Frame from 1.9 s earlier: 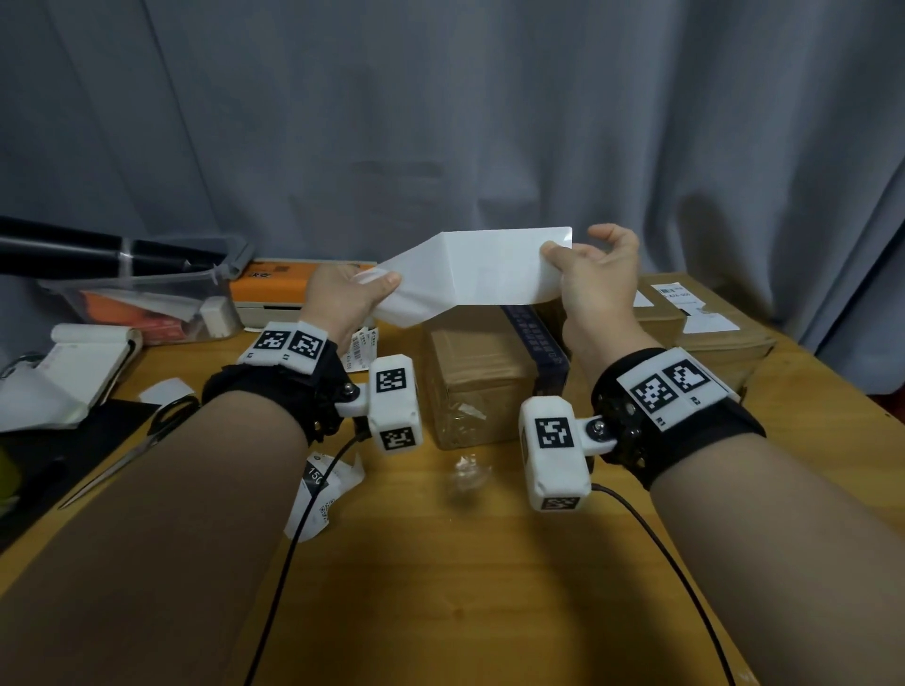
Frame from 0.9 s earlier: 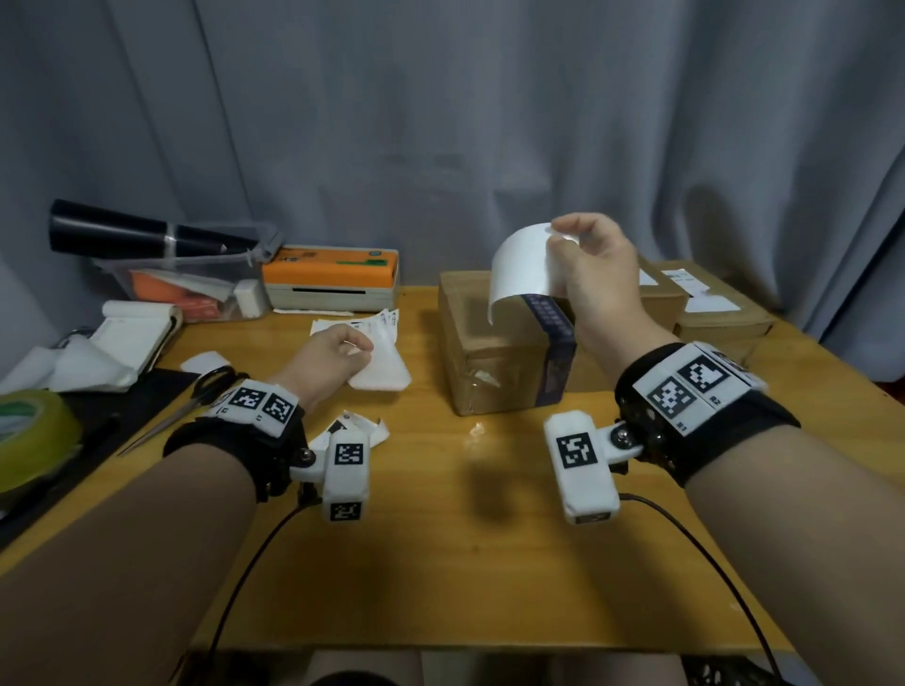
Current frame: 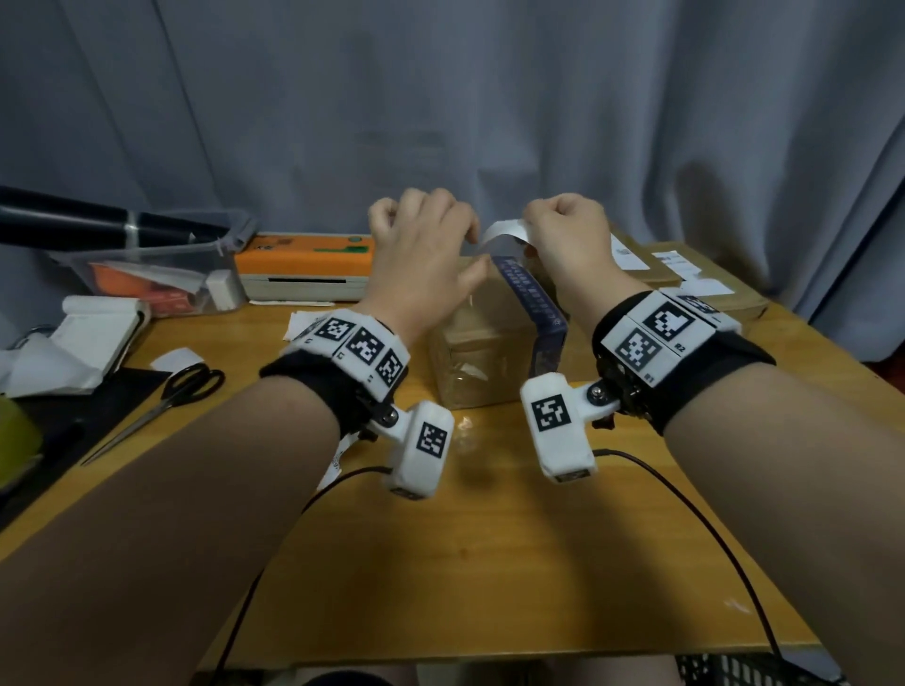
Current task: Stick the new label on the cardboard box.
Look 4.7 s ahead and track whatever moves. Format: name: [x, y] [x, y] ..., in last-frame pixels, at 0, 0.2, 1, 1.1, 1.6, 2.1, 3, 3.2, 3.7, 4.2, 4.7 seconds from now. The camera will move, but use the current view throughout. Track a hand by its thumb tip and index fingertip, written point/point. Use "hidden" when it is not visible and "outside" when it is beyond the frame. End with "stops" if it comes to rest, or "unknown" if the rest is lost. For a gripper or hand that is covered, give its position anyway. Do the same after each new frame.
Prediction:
new white shipping label: [505, 232] [480, 233] [508, 241] [518, 233] [502, 277] [477, 280] [469, 313] stops
cardboard box with blue tape: [495, 337] [495, 337] [495, 337] [495, 333] [480, 372] stops
left hand: [490, 250]/[470, 235] [462, 220]/[454, 236] [480, 278]/[465, 289] [476, 319]/[452, 290] [439, 355]/[442, 324] [445, 290]/[441, 299] [449, 313]/[435, 315] [449, 314]/[437, 314] [449, 320]/[438, 316] [443, 321]/[432, 319] [433, 307]/[430, 311]
right hand: [531, 211]/[529, 228] [563, 148]/[546, 167] [530, 244]/[529, 249] [534, 249]/[533, 255] [527, 289]/[523, 299] [500, 285]/[508, 293] [484, 310]/[504, 298] [485, 310]/[501, 298] [469, 338]/[457, 320] [502, 326]/[478, 314] [465, 321]/[448, 315]

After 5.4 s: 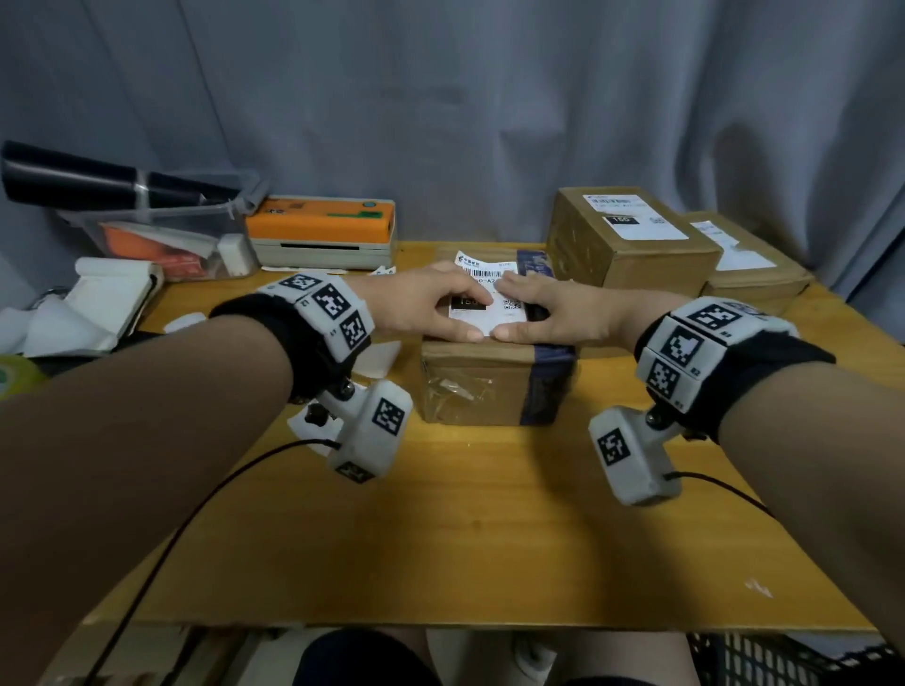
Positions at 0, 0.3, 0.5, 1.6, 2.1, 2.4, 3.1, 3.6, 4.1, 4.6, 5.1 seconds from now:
new white shipping label: [486, 294] [487, 296] [483, 295] [497, 276] [488, 278] [485, 280] [483, 287] [480, 286] [479, 286] [479, 287] [486, 288]
cardboard box with blue tape: [496, 351] [496, 351] [496, 351] [492, 327] [483, 331] stops
left hand: [481, 333]/[492, 303] [485, 313]/[481, 296] [460, 325]/[460, 290] [474, 290]/[463, 277] [470, 283]/[441, 255] [472, 286]/[443, 261] [489, 262]/[463, 235] [463, 278]/[447, 264] [452, 284]/[447, 257] [449, 284]/[447, 255] [472, 281]/[457, 255]
right hand: [493, 330]/[496, 282] [503, 320]/[496, 286] [506, 325]/[488, 294] [511, 359]/[499, 287] [510, 297]/[484, 282] [516, 271]/[514, 253] [513, 284]/[519, 256] [493, 262]/[493, 255] [492, 259]/[491, 255] [485, 257]/[487, 250] [511, 285]/[514, 260]

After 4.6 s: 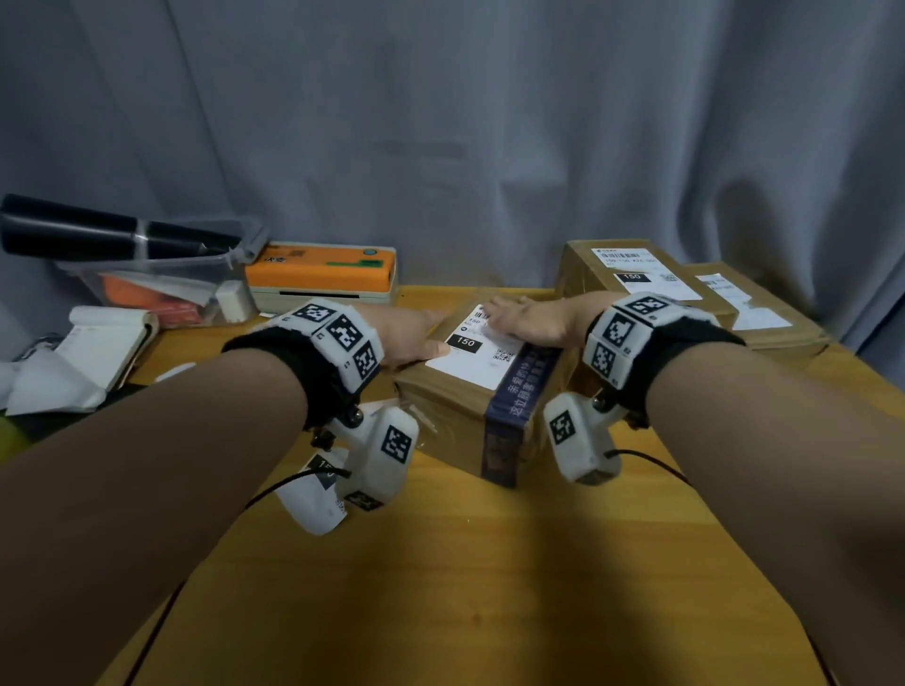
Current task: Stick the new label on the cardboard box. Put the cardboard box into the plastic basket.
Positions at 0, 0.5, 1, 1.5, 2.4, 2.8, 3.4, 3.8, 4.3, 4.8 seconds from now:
new white shipping label: [479, 348] [486, 350] [494, 351] [489, 348] [469, 299] [521, 311] outside outside outside outside
cardboard box with blue tape: [478, 392] [478, 392] [478, 392] [478, 392] [478, 324] [526, 340] outside outside outside outside
left hand: [448, 348]/[447, 314] [472, 346]/[457, 314] [489, 362]/[487, 331] [480, 341]/[466, 309] [448, 300]/[446, 319] [499, 293]/[473, 315] outside/[876, 671] outside outside outside
right hand: [485, 320]/[488, 308] [513, 349]/[515, 320] [502, 362]/[510, 330] [493, 352]/[519, 321] [487, 326]/[525, 309] [535, 335]/[573, 331] outside outside outside outside

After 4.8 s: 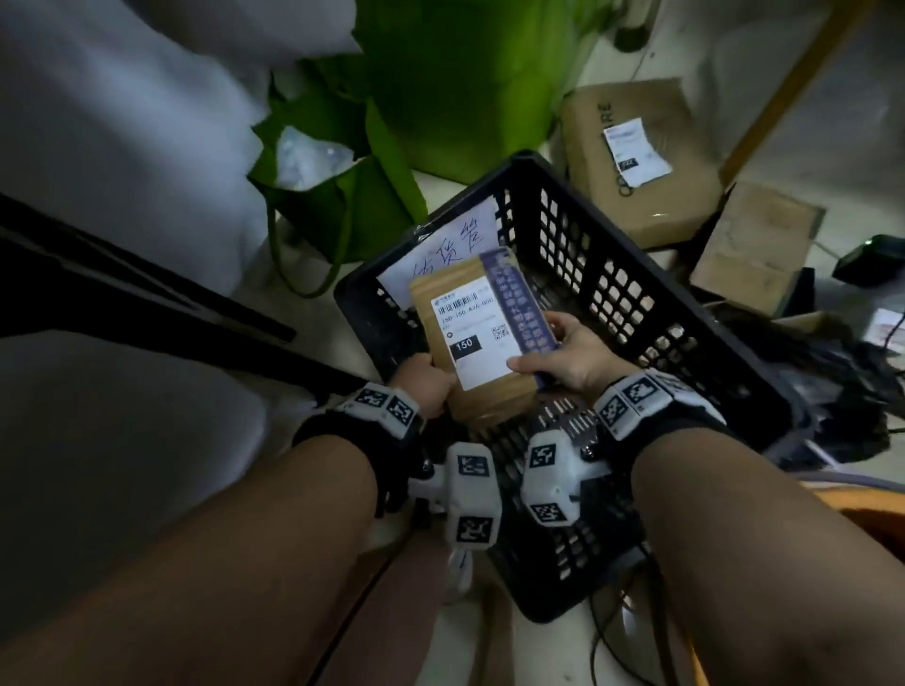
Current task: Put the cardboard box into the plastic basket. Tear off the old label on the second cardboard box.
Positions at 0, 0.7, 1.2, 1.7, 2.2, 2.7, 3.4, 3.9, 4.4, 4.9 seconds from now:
new white shipping label: [477, 332] [452, 357] [453, 363] [453, 363] [453, 363] hidden hidden hidden hidden hidden
cardboard box with blue tape: [485, 334] [458, 356] [472, 360] [472, 360] [472, 360] hidden hidden hidden hidden hidden
left hand: [471, 377]/[471, 379] [398, 328]/[401, 323] [404, 304]/[413, 290] unknown
right hand: [507, 364]/[533, 320] [480, 364]/[486, 366] [518, 327]/[532, 335] [350, 295]/[386, 237] unknown

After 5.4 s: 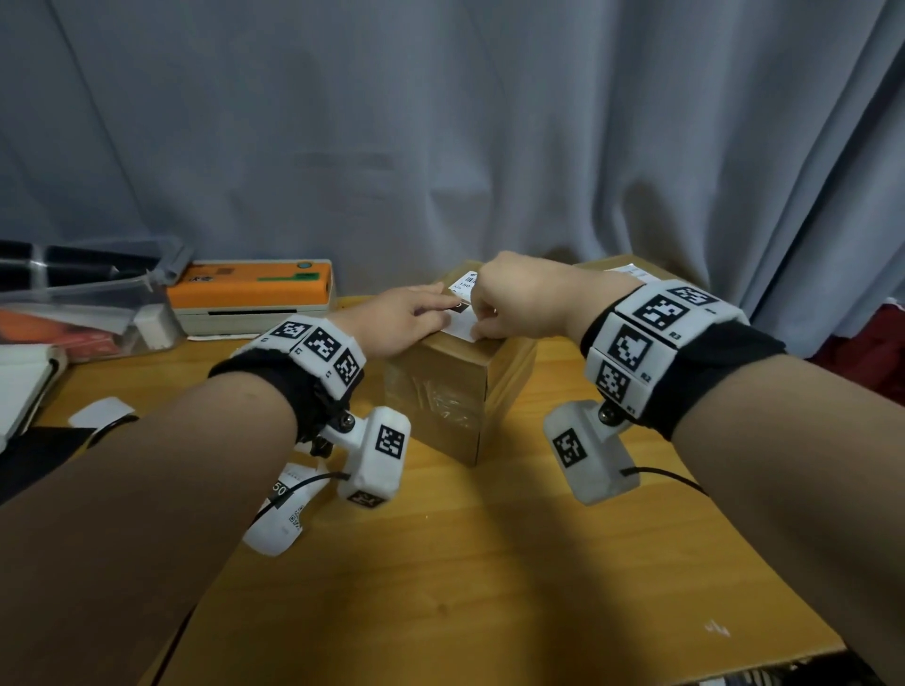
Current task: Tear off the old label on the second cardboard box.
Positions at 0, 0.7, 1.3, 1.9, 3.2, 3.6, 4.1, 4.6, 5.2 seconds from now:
left hand: [451, 315]/[463, 296] [457, 316]/[463, 304] [483, 324]/[471, 331] [477, 333]/[463, 329] [452, 314]/[449, 307] [449, 315]/[449, 310] [449, 315]/[445, 299] stops
right hand: [467, 327]/[488, 327] [477, 325]/[492, 324] [493, 333]/[487, 323] [491, 331]/[487, 323] [481, 322]/[480, 331] [472, 333]/[471, 332] [482, 328]/[473, 331] [480, 328]/[480, 340] [477, 335]/[473, 334]

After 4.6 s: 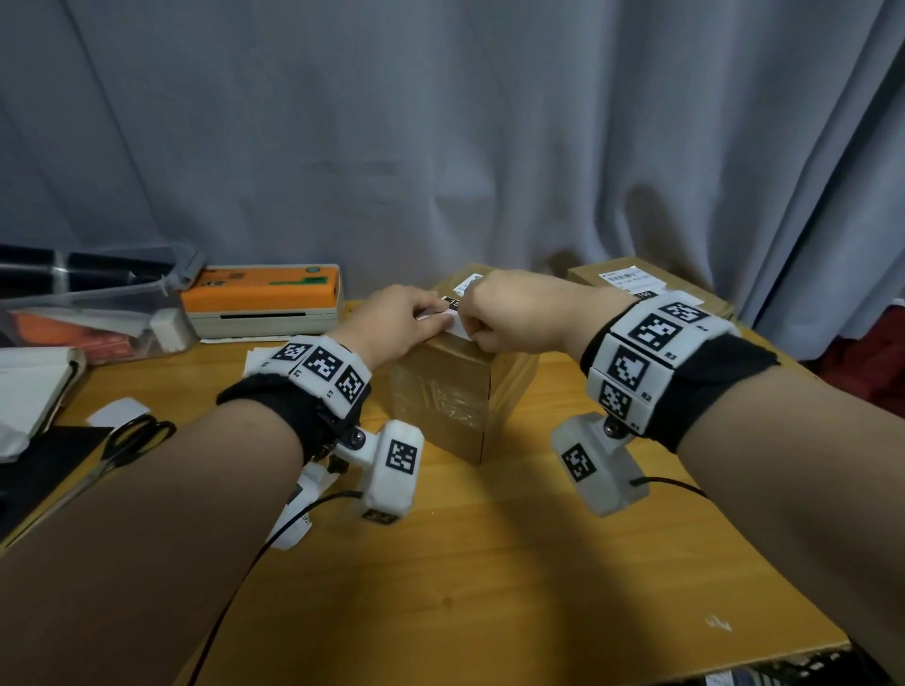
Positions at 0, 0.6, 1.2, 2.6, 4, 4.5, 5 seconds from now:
left hand: [451, 318]/[452, 309] [452, 317]/[450, 303] [450, 318]/[454, 312] [462, 345]/[426, 300] [447, 314]/[428, 302] stops
right hand: [483, 328]/[483, 340] [480, 335]/[476, 334] [475, 334]/[478, 332] [466, 318]/[470, 317] [467, 303]/[451, 294] [437, 314]/[458, 305] [448, 299]/[470, 299]

